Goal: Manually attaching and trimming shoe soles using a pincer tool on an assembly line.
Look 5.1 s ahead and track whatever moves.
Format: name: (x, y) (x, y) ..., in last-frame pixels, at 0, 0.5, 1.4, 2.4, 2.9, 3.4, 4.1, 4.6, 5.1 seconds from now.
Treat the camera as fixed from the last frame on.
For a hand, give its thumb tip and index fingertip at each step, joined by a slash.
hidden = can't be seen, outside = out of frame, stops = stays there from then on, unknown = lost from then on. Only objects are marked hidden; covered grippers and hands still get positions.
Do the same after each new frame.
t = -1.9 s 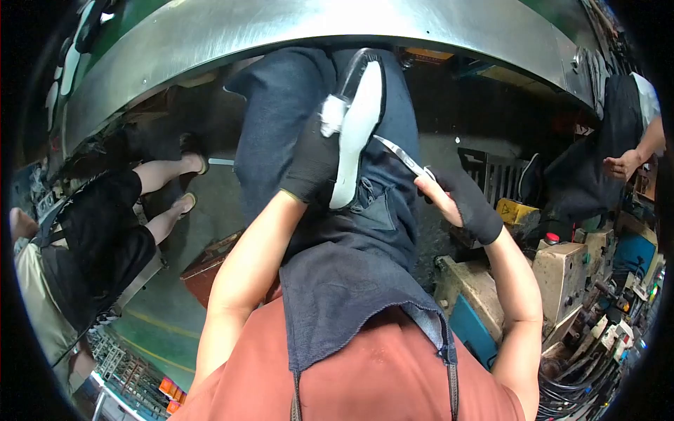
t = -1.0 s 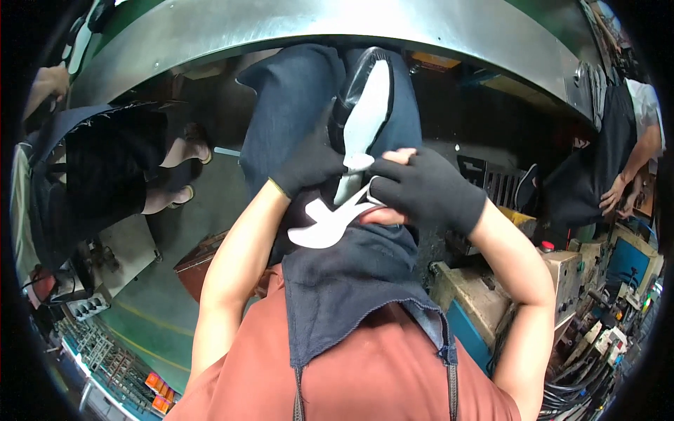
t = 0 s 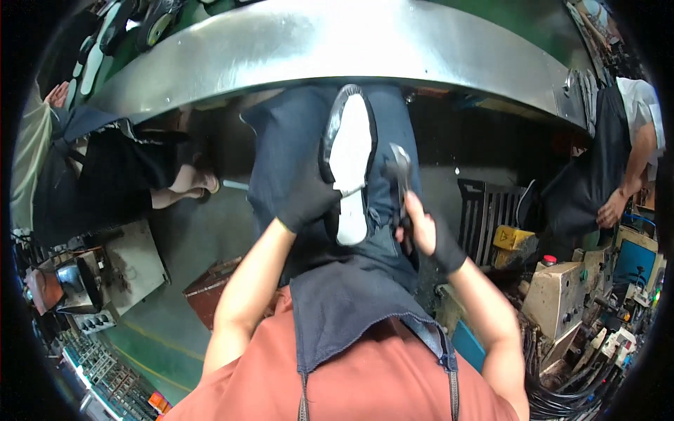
metal lasting pincers: (401, 181) (398, 188) (364, 170) (404, 171) (340, 166) (353, 279) (377, 179) (391, 190) (369, 210)
black leather shoe with white insole: (349, 163) (316, 14) outside outside outside hidden hidden hidden hidden
black leather shoe with white insole: hidden outside outside (325, 180) (331, 170) (330, 223) (349, 175) (368, 169) (352, 172)
left hand: (361, 187)/(341, 143) outside/(328, 1) outside (332, 169)/(332, 132) (310, 94)/(352, 113) (297, 160)/(342, 166) (329, 205)/(324, 173) (367, 176)/(339, 140) (349, 228)/(315, 189)
right hand: (404, 194)/(397, 225) (404, 193)/(384, 222) (366, 170)/(360, 201) (407, 197)/(390, 211) (357, 179)/(342, 211) (354, 270)/(361, 260) (387, 189)/(403, 195) (409, 203)/(417, 212) (388, 225)/(396, 224)

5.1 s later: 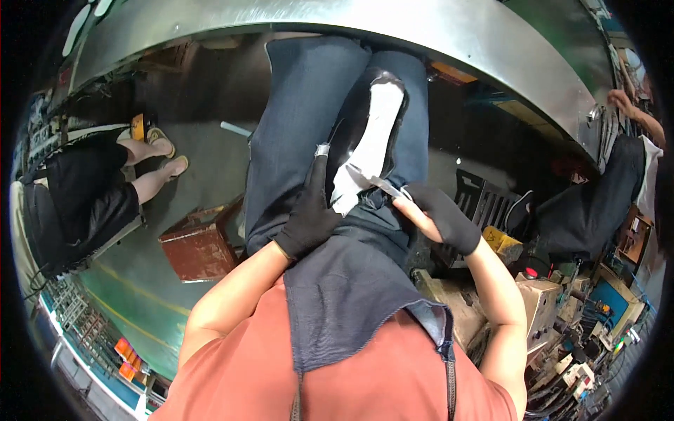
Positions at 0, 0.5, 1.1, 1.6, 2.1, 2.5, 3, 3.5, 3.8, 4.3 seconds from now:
metal lasting pincers: (379, 184) (373, 193) (380, 178) (338, 214) (343, 206) (364, 196) (392, 199) (393, 171) (378, 159) (363, 179)
black leather shoe with white insole: (369, 139) (376, 134) (374, 137) (374, 135) (372, 136) (378, 135) (354, 146) (379, 130) (375, 119) (351, 111)
left hand: (352, 199)/(322, 149) (356, 179)/(357, 163) (359, 196)/(351, 148) (359, 209)/(338, 154) (353, 204)/(336, 161) (353, 198)/(336, 152) (307, 197)/(296, 142) (363, 179)/(342, 133) (358, 168)/(339, 124) (345, 131)/(314, 100)
right hand: (398, 205)/(403, 204) (383, 211)/(399, 210) (394, 194)/(401, 194) (362, 240)/(379, 229) (365, 218)/(387, 212) (376, 212)/(397, 207) (407, 220)/(423, 214) (418, 187)/(422, 197) (394, 171)/(411, 158) (392, 194)/(408, 192)

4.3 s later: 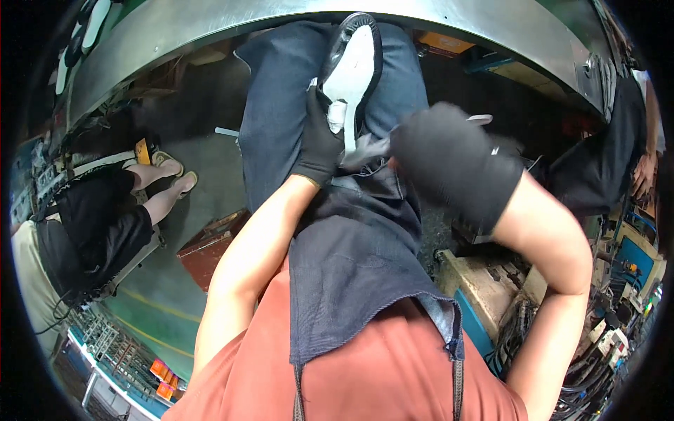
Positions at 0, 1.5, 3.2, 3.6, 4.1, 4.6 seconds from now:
metal lasting pincers: (366, 154) (333, 206) (387, 123) (412, 120) (411, 136) (402, 124)
black leather shoe with white insole: (349, 89) (373, 96) (362, 102) (368, 104) (354, 107) outside
left hand: (345, 110)/(310, 84) (368, 137)/(355, 85) (363, 135)/(337, 80) (368, 85)/(359, 76) (367, 132)/(350, 88) outside
right hand: (399, 165)/(416, 163) (379, 176)/(396, 147) (385, 163)/(399, 151) (422, 148)/(418, 168) (413, 159)/(401, 186) (410, 134)/(388, 160)

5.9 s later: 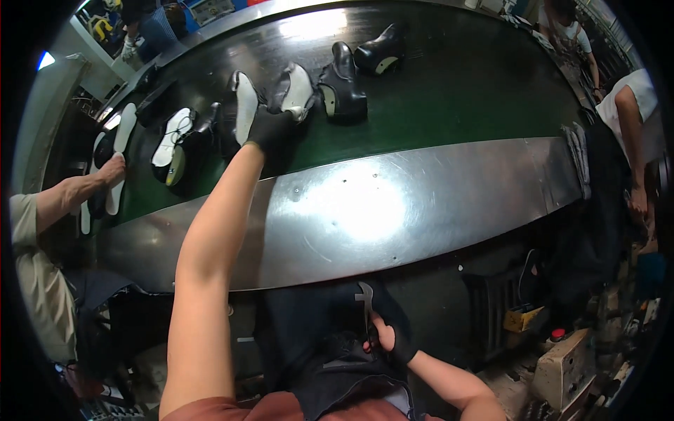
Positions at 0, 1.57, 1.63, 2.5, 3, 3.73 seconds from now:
metal lasting pincers: (368, 305) (330, 364) (337, 388) (339, 329) (357, 355) (345, 349)
black leather shoe with white insole: (294, 95) (305, 394) (316, 394) (323, 367) (333, 364) (328, 352)
left hand: (295, 118)/(265, 104) (277, 361)/(327, 354) (281, 379)/(329, 369) (315, 328)/(315, 314) (324, 375)/(313, 353) (326, 332)/(306, 308)
right hand: (373, 316)/(363, 318) (335, 383)/(338, 381) (339, 401)/(344, 393) (350, 335)/(346, 349) (368, 372)/(381, 366) (366, 366)/(393, 355)

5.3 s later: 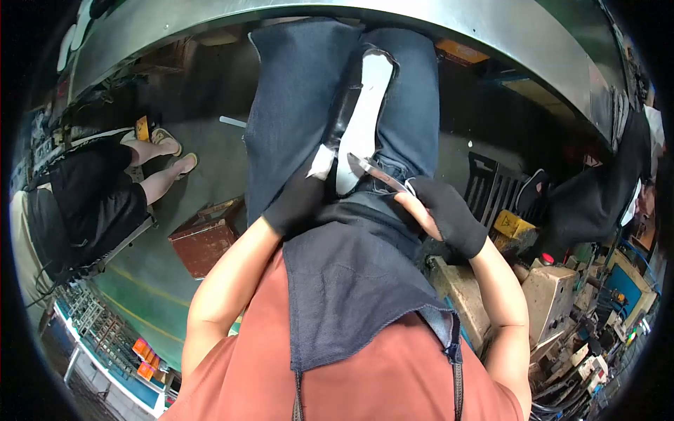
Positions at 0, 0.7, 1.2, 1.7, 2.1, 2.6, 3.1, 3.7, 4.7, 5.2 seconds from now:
metal lasting pincers: (379, 175) (297, 270) (375, 152) (418, 157) (388, 155) (402, 148) (357, 155) (393, 120) (335, 193) (308, 195)
black leather shoe with white insole: (360, 118) (362, 119) (373, 119) (377, 113) (392, 118) (388, 98) (364, 101) (378, 105) (377, 98) (374, 100)
left hand: (352, 182)/(349, 150) (364, 185)/(338, 132) (356, 179)/(332, 133) (375, 143)/(343, 92) (373, 166)/(351, 115) (368, 128)/(344, 90) (328, 103)/(345, 103) (347, 102)/(363, 110) (351, 106)/(356, 80) (336, 106)/(346, 74)
right hand: (399, 198)/(410, 202) (349, 247)/(359, 219) (390, 180)/(394, 196) (427, 195)/(422, 199) (406, 176)/(433, 182) (416, 163)/(429, 175) (386, 171)/(393, 167) (417, 149)/(437, 139) (376, 184)/(387, 168) (346, 213)/(368, 191)

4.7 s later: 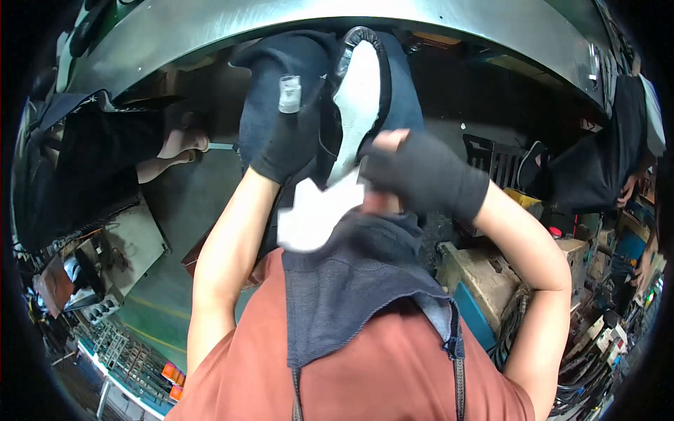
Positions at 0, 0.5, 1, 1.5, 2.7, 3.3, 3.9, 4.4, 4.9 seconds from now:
metal lasting pincers: (326, 208) (302, 215) (386, 123) (414, 131) (421, 112) (394, 125) (399, 101) (404, 106) (391, 116)
black leather shoe with white insole: (356, 105) (354, 106) (360, 112) (362, 115) (370, 116) (361, 117) (371, 129) (368, 126) (369, 123)
left hand: (331, 118)/(333, 90) (318, 118)/(323, 85) (324, 95)/(333, 104) (358, 103)/(334, 80) (363, 97)/(346, 85) (325, 85)/(353, 90) (385, 122)/(366, 94) (383, 146)/(354, 82) (387, 145)/(351, 79)
right hand: (364, 195)/(373, 176) (340, 227)/(359, 201) (402, 143)/(419, 149) (438, 150)/(454, 149) (444, 151)/(449, 165) (414, 159)/(422, 166) (421, 146)/(427, 152) (422, 148)/(428, 157) (404, 152)/(407, 156)

